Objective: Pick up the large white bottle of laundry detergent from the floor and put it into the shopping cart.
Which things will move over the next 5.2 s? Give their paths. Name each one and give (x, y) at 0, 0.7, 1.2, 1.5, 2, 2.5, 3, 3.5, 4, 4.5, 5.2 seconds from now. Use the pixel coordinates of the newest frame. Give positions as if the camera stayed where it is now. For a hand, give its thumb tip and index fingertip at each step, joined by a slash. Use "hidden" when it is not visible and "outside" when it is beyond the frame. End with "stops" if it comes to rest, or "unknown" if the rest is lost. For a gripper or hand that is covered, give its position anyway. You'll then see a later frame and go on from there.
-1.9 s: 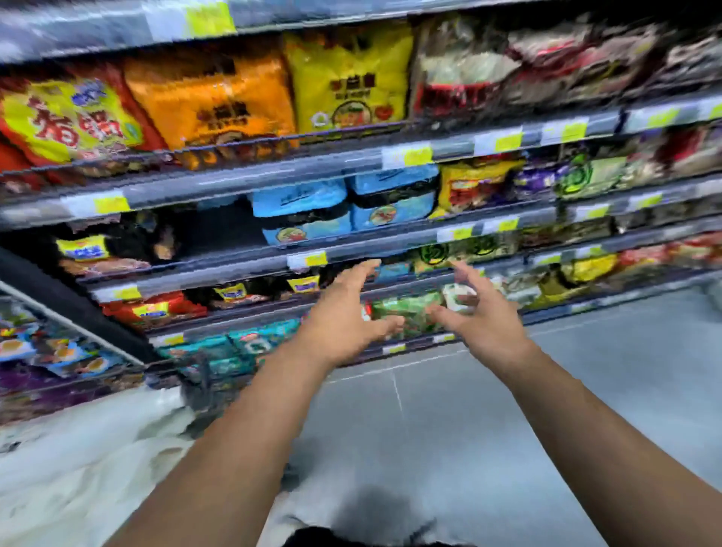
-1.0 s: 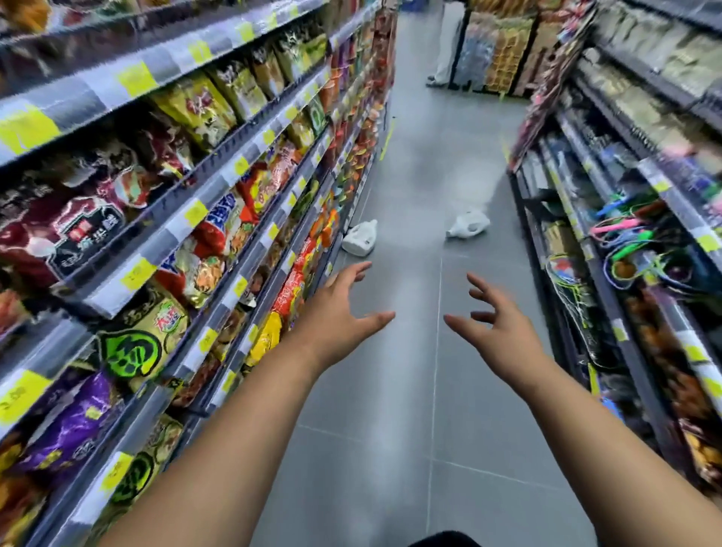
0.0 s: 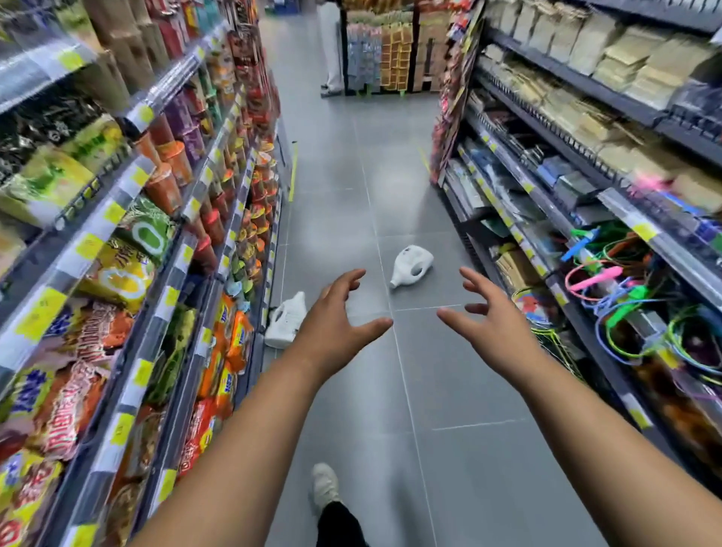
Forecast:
large white laundry detergent bottle: (411, 265) (411, 265) (411, 265) (411, 265) (411, 265) (411, 265) (410, 263) (408, 264) (402, 241) (372, 159) (363, 85)
left hand: (388, 314)/(363, 264) (375, 199)/(367, 176) (389, 157)/(379, 143) (387, 157)/(377, 148) (402, 201)/(389, 196) (407, 246)/(392, 240) (406, 283)/(392, 271) (403, 279)/(390, 267) (396, 253)/(385, 242) (376, 174)/(352, 162) (400, 125)/(351, 96)
right hand: (436, 304)/(456, 261) (403, 204)/(422, 184) (409, 169)/(423, 155) (408, 169)/(423, 160) (416, 207)/(425, 197) (418, 246)/(421, 234) (418, 268)/(416, 251) (415, 265)/(416, 249) (410, 241)/(410, 227) (385, 161)/(378, 146) (369, 92)/(331, 59)

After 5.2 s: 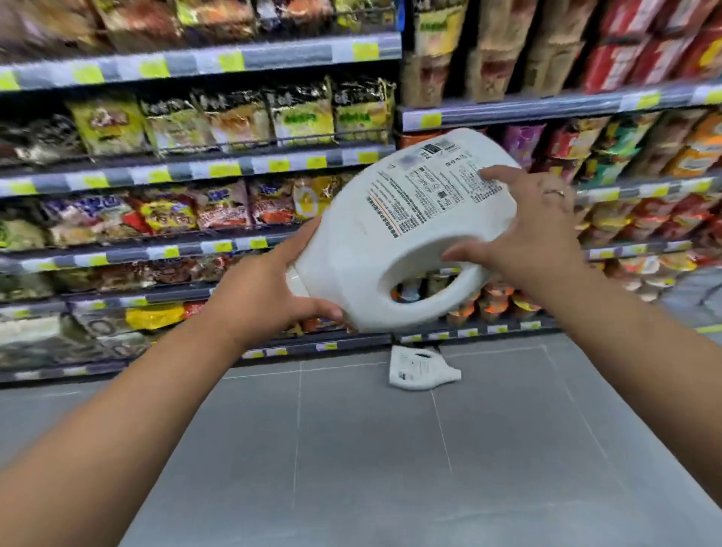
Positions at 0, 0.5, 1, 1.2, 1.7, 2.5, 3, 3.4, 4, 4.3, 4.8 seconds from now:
large white laundry detergent bottle: (408, 228) outside outside outside outside outside outside outside outside outside outside
left hand: (338, 313)/(314, 210) outside outside outside outside outside outside outside outside outside outside
right hand: (429, 250)/(467, 169) outside outside outside outside outside outside outside outside outside outside

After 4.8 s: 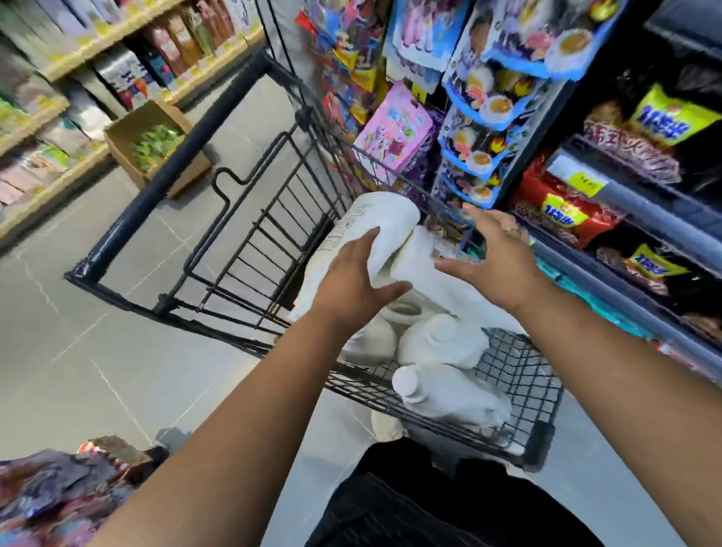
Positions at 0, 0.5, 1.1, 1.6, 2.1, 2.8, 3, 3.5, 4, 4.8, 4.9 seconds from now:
left hand: (415, 287)/(384, 229) outside unknown
right hand: (443, 260)/(473, 205) outside unknown

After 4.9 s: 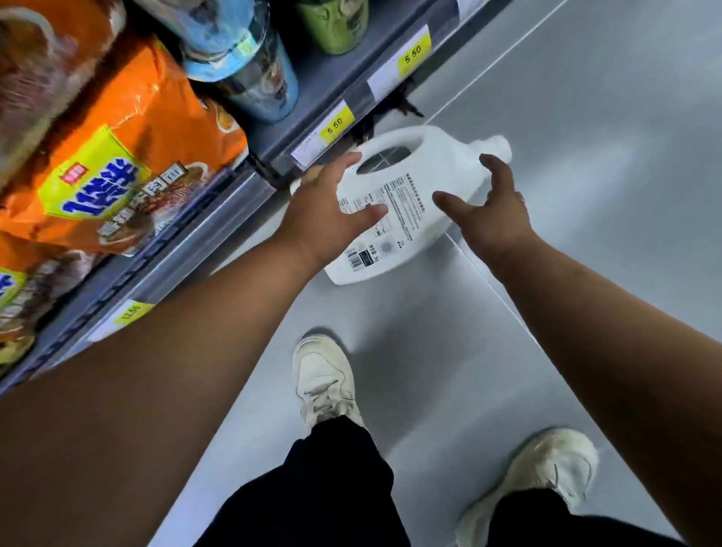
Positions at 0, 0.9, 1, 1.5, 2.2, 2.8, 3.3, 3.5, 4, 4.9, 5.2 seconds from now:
large white laundry detergent bottle: (404, 199) (396, 201) (406, 205) (425, 208) (527, 158) hidden hidden hidden hidden hidden hidden
left hand: (383, 212)/(362, 161) (358, 203)/(334, 166) (370, 206)/(345, 169) (368, 199)/(350, 175) (444, 108)/(424, 66) unknown
right hand: (440, 192)/(484, 155) (429, 171)/(464, 143) (439, 174)/(473, 147) (457, 171)/(493, 150) (650, 92)/(716, 71) unknown

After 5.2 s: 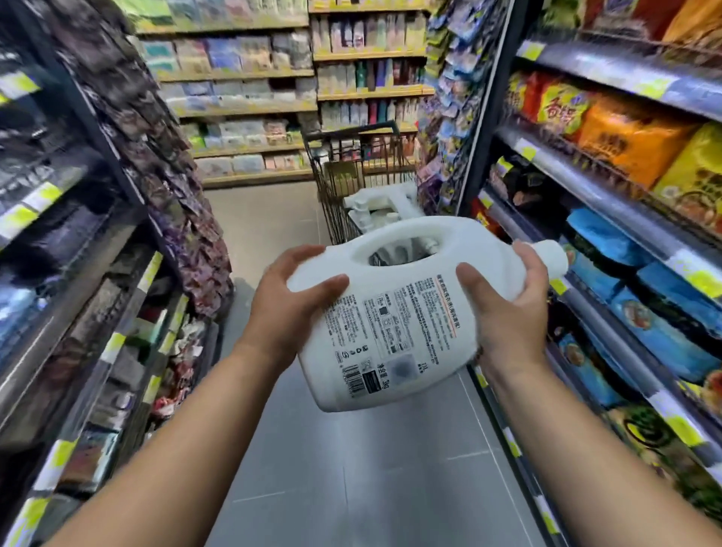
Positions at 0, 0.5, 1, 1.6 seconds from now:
large white laundry detergent bottle: (408, 308) (389, 197) (391, 165) (377, 178)
left hand: (345, 283)/(325, 252) (355, 176)/(343, 165) (370, 153)/(364, 146) (368, 168)/(370, 164)
right hand: (463, 266)/(514, 239) (418, 167)/(447, 158) (413, 152)/(434, 148) (396, 172)/(412, 178)

